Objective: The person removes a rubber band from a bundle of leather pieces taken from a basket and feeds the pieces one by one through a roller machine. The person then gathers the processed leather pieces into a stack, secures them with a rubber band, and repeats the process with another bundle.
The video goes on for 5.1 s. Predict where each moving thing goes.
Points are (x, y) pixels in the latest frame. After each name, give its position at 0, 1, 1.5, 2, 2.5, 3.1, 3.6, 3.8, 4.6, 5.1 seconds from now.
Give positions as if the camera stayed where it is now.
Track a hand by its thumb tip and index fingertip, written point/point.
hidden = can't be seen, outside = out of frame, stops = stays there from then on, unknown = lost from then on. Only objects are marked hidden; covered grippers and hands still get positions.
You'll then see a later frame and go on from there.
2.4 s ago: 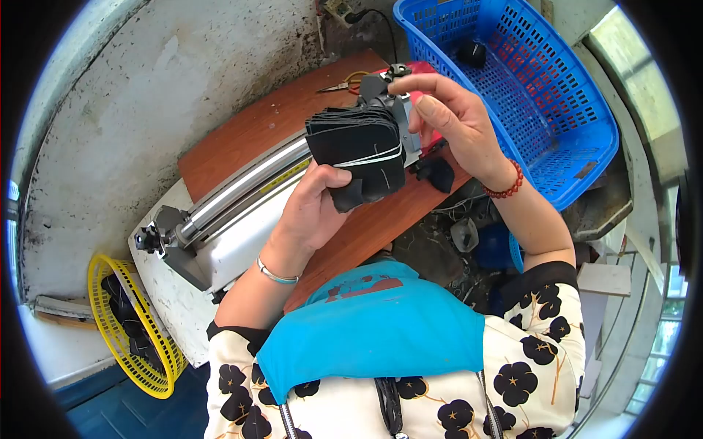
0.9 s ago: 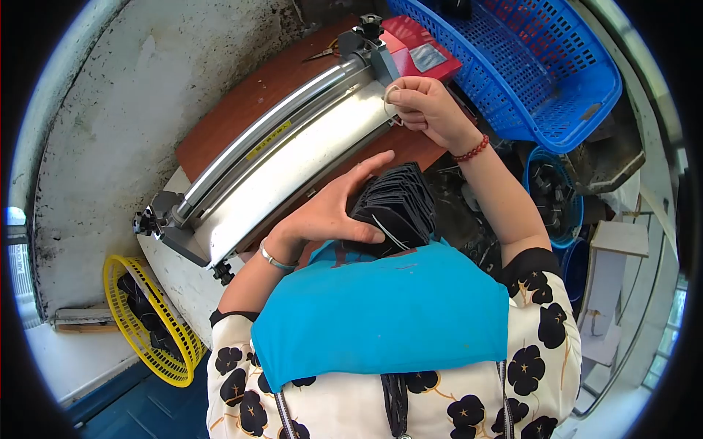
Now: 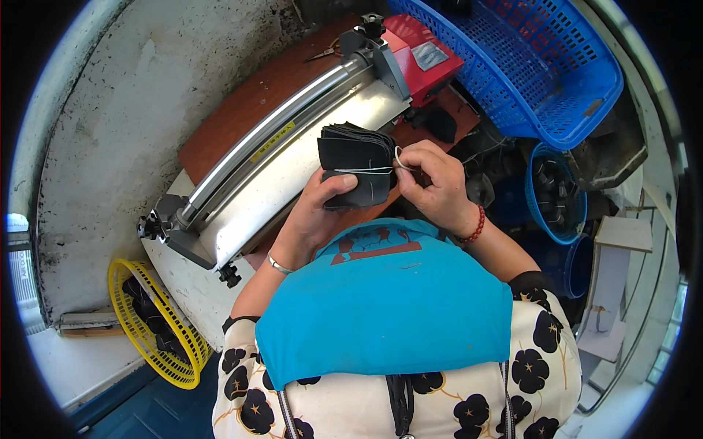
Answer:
stack of black leather pieces: (357, 167) (372, 186) (417, 209) (379, 183) (409, 201) (373, 181) stops
white rubber band: (401, 159) (429, 188) (410, 144) (425, 179) (415, 149) (393, 141) stops
white rubber band: (364, 170) (384, 197) (412, 230) (390, 187) (416, 156) (401, 158) stops
small bunch of black leather pieces: hidden hidden hidden hidden hidden hidden hidden (383, 173) (371, 123) (352, 118)
left hand: (350, 178)/(365, 166) (356, 192)/(374, 183) (403, 236)/(412, 183) (349, 189)/(389, 192) (399, 205)/(403, 202) (374, 183)/(374, 185) (373, 184)/(376, 188) (364, 186)/(366, 185) (310, 93)/(318, 83) (320, 67)/(317, 68)
right hand: (399, 174)/(400, 162) (430, 197)/(437, 200) (421, 137)/(420, 149) (433, 172)/(434, 188) (421, 135)/(417, 144) (397, 154)/(400, 150) (390, 182)/(395, 172) (395, 175)/(394, 174) (377, 108)/(392, 116) (362, 102)/(370, 111)

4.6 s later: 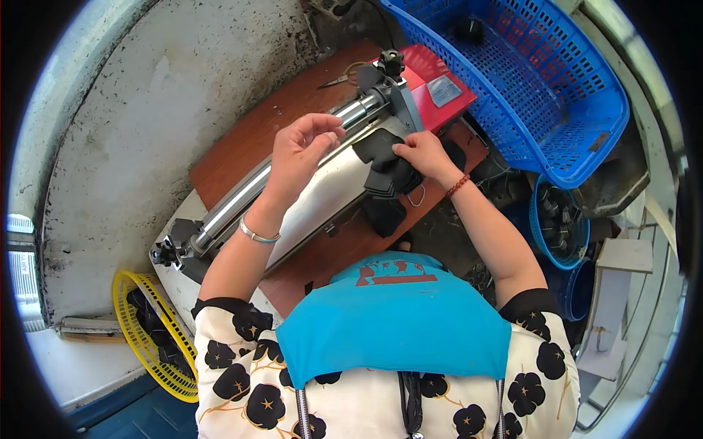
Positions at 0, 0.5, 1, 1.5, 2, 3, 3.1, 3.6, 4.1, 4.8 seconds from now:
small bunch of black leather pieces: (387, 162) (367, 154) (371, 156) (373, 151) (374, 152) (370, 146) (367, 142) (370, 140) (367, 137) (336, 92)
left hand: (332, 138)/(341, 127) (337, 100)/(333, 100) (320, 97)/(325, 93) (317, 96)/(323, 92) (321, 98)/(323, 94) (332, 102)/(334, 100) (340, 104)/(334, 112) (332, 96)/(342, 85) (342, 102)/(335, 110) (335, 107)/(331, 106)
right hand: (394, 148)/(408, 156) (379, 142)/(387, 150) (384, 145)/(389, 146) (384, 138)/(397, 142) (385, 140)/(402, 151) (379, 131)/(394, 139) (377, 127)/(391, 135) (383, 129)/(393, 137) (378, 120)/(390, 129) (385, 138)/(387, 135)

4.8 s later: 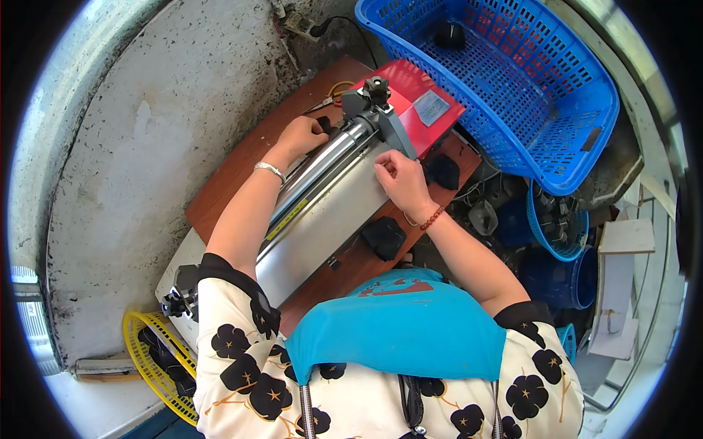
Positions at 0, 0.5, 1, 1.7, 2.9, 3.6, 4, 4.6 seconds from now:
small bunch of black leather pieces: (323, 125) (278, 120) (284, 156) hidden (273, 151) stops
small bunch of black leather pieces: hidden hidden (389, 237) (370, 189) (367, 182) (367, 195) (371, 192) (363, 185)
left hand: (323, 139)/(319, 138) (272, 123)/(272, 108) (275, 159)/(278, 151) (312, 137)/(319, 126) (324, 136)/(325, 142) (311, 135)/(326, 129) (309, 134)/(322, 128) (340, 129)/(330, 141)
right hand: (377, 170)/(380, 166) (390, 239)/(396, 221) (396, 227)/(395, 215) (384, 188)/(382, 179) (372, 164)/(389, 170) (377, 176)/(386, 174) (379, 181)/(386, 179) (371, 165)/(384, 167)

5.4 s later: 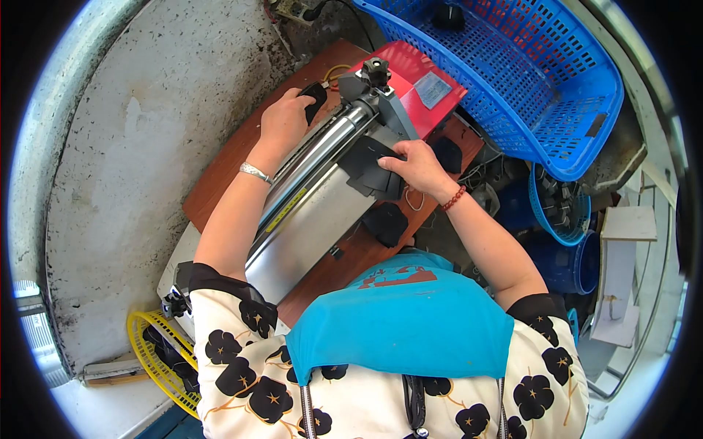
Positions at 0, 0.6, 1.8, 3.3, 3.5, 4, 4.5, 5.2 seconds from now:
small bunch of black leather pieces: (371, 168) (373, 165) (365, 151) (281, 138) (265, 146) stops
small bunch of black leather pieces: hidden hidden hidden (393, 219) (402, 209) (387, 183) (385, 186) (376, 179)
left hand: (299, 110)/(311, 100) (332, 116)/(323, 125) (319, 122)/(323, 127) (285, 132)/(288, 122) (299, 117)/(305, 104) (334, 126)/(343, 112) (337, 129)/(348, 115) (329, 123)/(334, 113)
right hand: (383, 162)/(390, 163) (373, 150)/(388, 155) (371, 132)/(378, 147) (405, 215)/(404, 205) (414, 191)/(405, 184) (402, 175)/(405, 159) (399, 180)/(401, 176) (383, 158)/(402, 168)

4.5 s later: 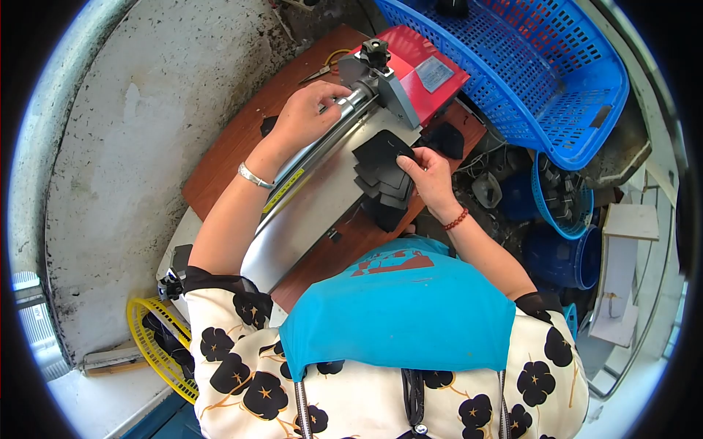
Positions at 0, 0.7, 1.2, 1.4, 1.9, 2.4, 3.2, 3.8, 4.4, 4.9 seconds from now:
small bunch of black leather pieces: (383, 168) (373, 161) (368, 158) (369, 155) (366, 154) (366, 155) (366, 164) (364, 151) (373, 157) (370, 152)
left hand: (335, 109)/(346, 95) (328, 103)/(333, 94) (331, 96)/(327, 107) (311, 92)/(313, 80) (306, 104)/(320, 95) (335, 101)/(322, 115) (318, 105)/(311, 108) (303, 104)/(320, 95) (303, 106)/(319, 100) (309, 105)/(321, 101)
right hand: (398, 162)/(400, 158) (382, 140)/(401, 150) (372, 129)/(386, 136) (377, 126)/(389, 132) (377, 134)/(387, 140) (371, 123)/(385, 133) (368, 139)/(374, 125) (379, 145)/(383, 123) (382, 144)/(393, 150) (375, 138)/(395, 145)

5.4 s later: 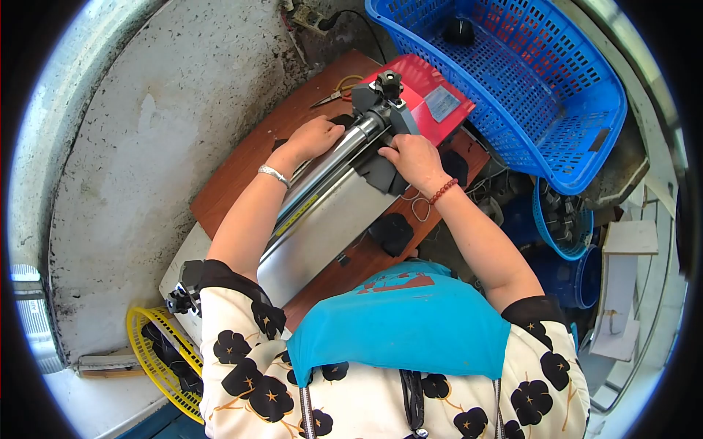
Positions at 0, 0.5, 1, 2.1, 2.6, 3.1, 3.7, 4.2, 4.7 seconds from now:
small bunch of black leather pieces: (380, 171) (381, 170) (370, 165) (289, 149) (294, 151) (283, 147) stops
small bunch of black leather pieces: hidden hidden hidden hidden (396, 203) (386, 178) (382, 181) (381, 178) (373, 170)
left hand: (341, 127)/(335, 134) (327, 127)/(326, 123) (335, 132)/(332, 140) (283, 168)/(286, 157) (297, 144)/(301, 133) (345, 128)/(343, 136) (339, 126)/(337, 122) (316, 123)/(335, 102) (345, 130)/(334, 138)
right hand: (382, 153)/(397, 155) (392, 157)/(396, 156) (387, 154)/(388, 147) (402, 237)/(406, 222) (412, 194)/(409, 197) (393, 159)/(406, 165) (390, 163)/(395, 162) (393, 159)/(403, 165) (382, 149)/(395, 155)

